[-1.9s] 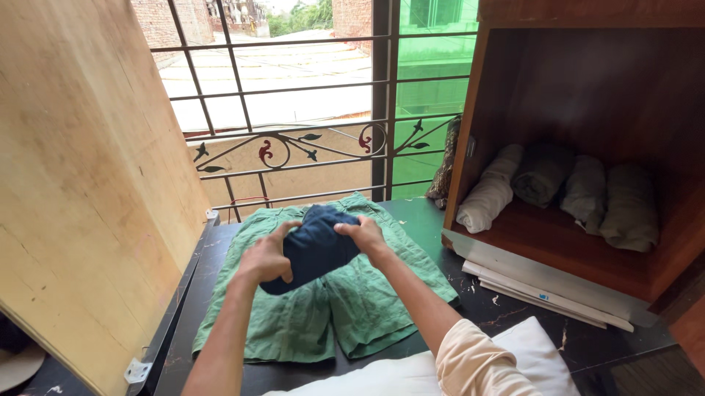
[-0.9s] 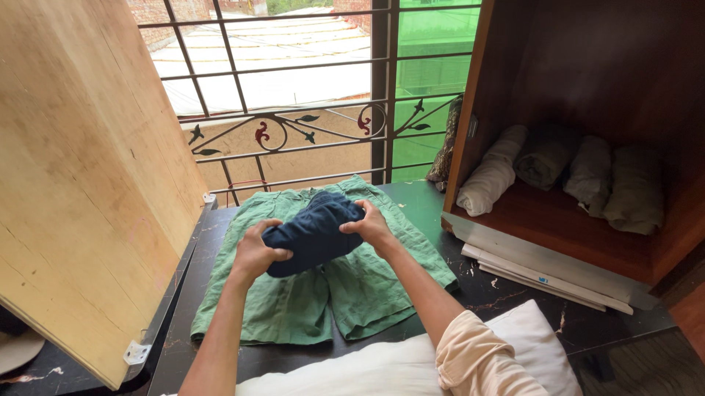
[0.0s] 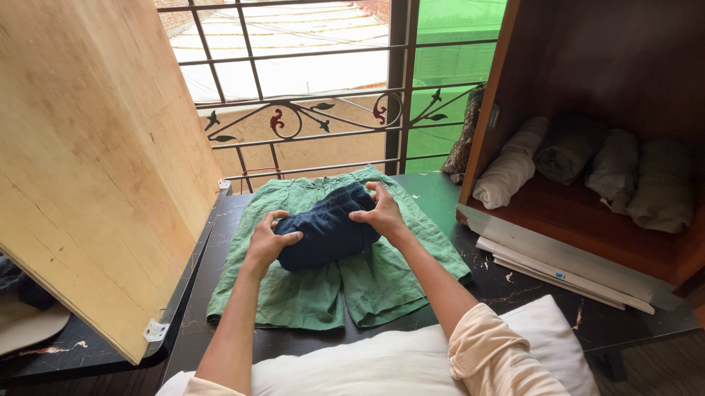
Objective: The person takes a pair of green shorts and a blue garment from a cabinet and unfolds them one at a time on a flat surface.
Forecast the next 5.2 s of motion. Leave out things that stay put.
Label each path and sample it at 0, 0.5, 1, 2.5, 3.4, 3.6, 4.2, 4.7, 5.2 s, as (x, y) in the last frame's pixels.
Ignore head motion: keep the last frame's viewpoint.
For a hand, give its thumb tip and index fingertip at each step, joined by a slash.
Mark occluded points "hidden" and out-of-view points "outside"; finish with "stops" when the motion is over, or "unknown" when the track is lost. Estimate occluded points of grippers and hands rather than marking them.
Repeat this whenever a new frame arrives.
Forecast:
navy blue shorts: (327, 229) (323, 233) (325, 237) (329, 253) (353, 275) stops
left hand: (301, 238)/(285, 213) (297, 237)/(290, 222) (303, 223)/(287, 213) (296, 220)/(294, 212) (317, 271)/(317, 239) (318, 275)/(315, 242) (317, 273)/(313, 240) (319, 264)/(309, 237) (319, 259)/(309, 239)
right hand: (350, 217)/(367, 186) (348, 222)/(360, 186) (355, 230)/(351, 195) (373, 225)/(366, 215) (360, 221)/(362, 218) (359, 235)/(356, 231) (375, 271)/(374, 269) (371, 231)/(366, 222) (368, 253)/(355, 229)

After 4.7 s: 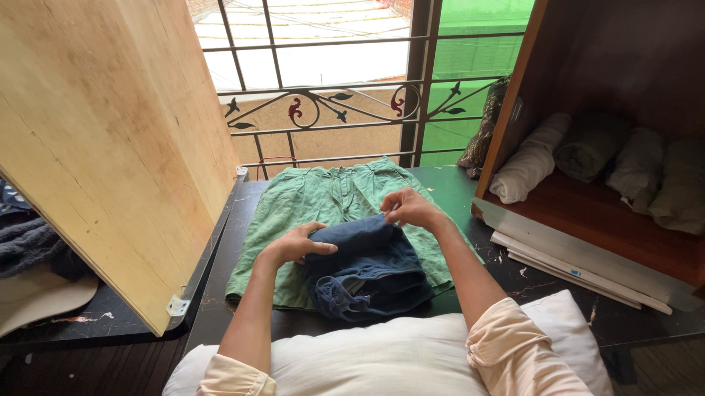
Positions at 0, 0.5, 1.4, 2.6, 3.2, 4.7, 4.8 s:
left hand: (334, 252)/(324, 226) (334, 247)/(324, 227) (330, 245)/(324, 225) (330, 245)/(326, 223) (331, 242)/(324, 223) (329, 235)/(325, 216) (330, 241)/(327, 216)
right hand: (386, 222)/(381, 213) (382, 243)/(369, 219) (378, 235)/(376, 223) (372, 228)/(378, 214) (373, 237)/(370, 204) (368, 234)/(358, 208) (368, 228)/(360, 207)

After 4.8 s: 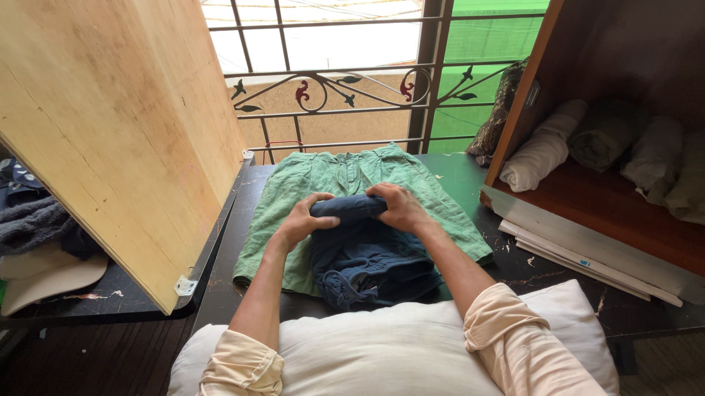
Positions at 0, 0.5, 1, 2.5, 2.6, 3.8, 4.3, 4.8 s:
navy blue shorts: (368, 250) (369, 246) (369, 245) (366, 240) (365, 240) (362, 234) (361, 233) (362, 239)
left hand: (337, 225)/(334, 200) (334, 228)/(338, 186) (331, 211)/(334, 190) (342, 199)/(334, 174) (342, 195)/(338, 180) (315, 175)/(301, 175) (320, 183)/(314, 170) (342, 218)/(341, 197)
right hand: (375, 213)/(368, 192) (375, 206)/(376, 193) (369, 204)/(369, 184) (365, 199)/(364, 190) (363, 198)/(361, 194) (369, 186)/(376, 180) (376, 181)/(374, 180) (369, 211)/(363, 191)

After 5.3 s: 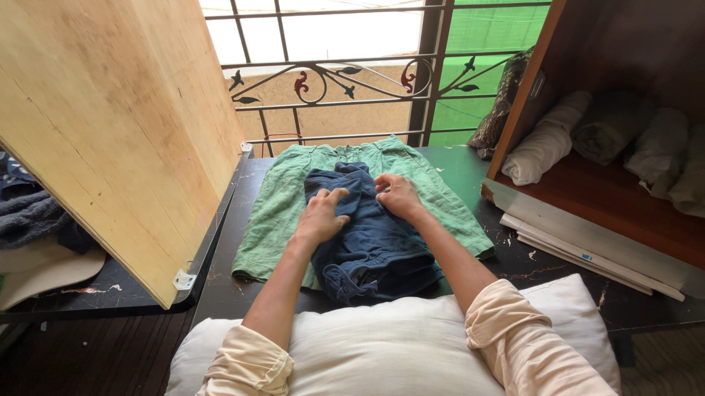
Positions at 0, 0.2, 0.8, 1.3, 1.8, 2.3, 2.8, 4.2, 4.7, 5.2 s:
left hand: (347, 220)/(346, 192) (334, 215)/(354, 196) (334, 214)/(345, 197) (330, 212)/(340, 191) (302, 195)/(310, 171) (290, 205)/(281, 193) (324, 188)/(331, 181) (345, 188)/(343, 181) (344, 206)/(354, 170) (338, 184)/(323, 167)
right hand: (379, 196)/(377, 182) (381, 200)/(381, 185) (380, 211)/(376, 199) (382, 204)/(375, 197) (390, 179)/(390, 172) (392, 212)/(396, 198) (381, 199)/(377, 190) (360, 181)/(359, 179) (362, 211)/(358, 201) (348, 202)/(349, 191)

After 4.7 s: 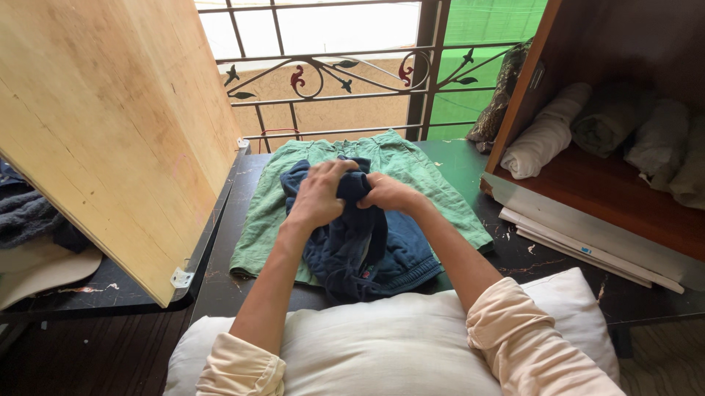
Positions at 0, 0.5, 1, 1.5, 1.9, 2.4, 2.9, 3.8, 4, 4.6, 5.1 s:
navy blue shorts: (359, 234) (355, 229) (355, 223) (351, 216) (344, 209) (343, 196) (348, 191) (345, 186) (341, 186) (337, 179) (331, 164)
left hand: (343, 202)/(352, 165) (336, 180)/(321, 162) (322, 178)/(314, 156) (347, 196)/(335, 152) (330, 172)/(313, 155) (325, 171)/(313, 154) (346, 185)/(325, 138) (337, 176)/(312, 138) (351, 192)/(319, 132) (343, 175)/(317, 136) (311, 147)/(297, 126)
right hand: (361, 207)/(357, 197) (347, 198)/(348, 187) (360, 210)/(352, 198) (357, 192)/(351, 181) (343, 195)/(343, 167) (361, 196)/(352, 181) (354, 179)/(348, 161) (370, 175)/(367, 167) (366, 173)/(362, 167) (361, 162)/(354, 147) (369, 169)/(382, 130)

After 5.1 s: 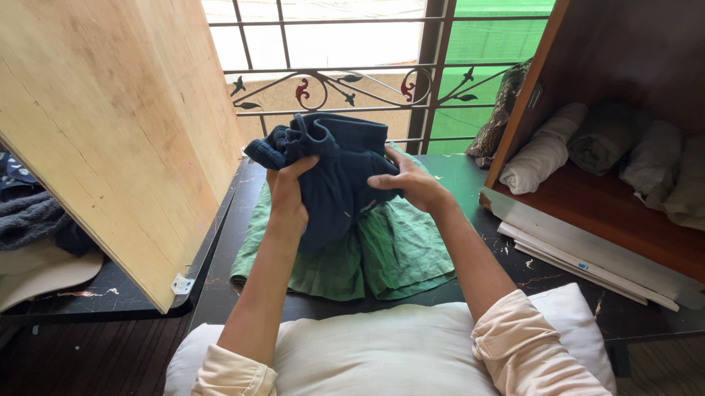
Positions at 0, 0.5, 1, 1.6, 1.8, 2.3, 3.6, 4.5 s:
navy blue shorts: (335, 176) (350, 189) (364, 209) (358, 215) (358, 216) (359, 214) (366, 211) (356, 202)
left hand: (317, 159)/(303, 139) (325, 144)/(336, 137) (328, 147)/(342, 149) (328, 177)/(316, 149) (321, 179)/(310, 145) (325, 182)/(316, 151) (316, 167)/(315, 146) (272, 156)/(268, 154)
right hand: (372, 181)/(385, 145) (364, 178)/(361, 155) (382, 164)/(368, 169) (381, 175)/(380, 156) (391, 171)/(392, 152) (390, 168)/(395, 140) (405, 164)/(409, 139) (428, 148)/(425, 140)

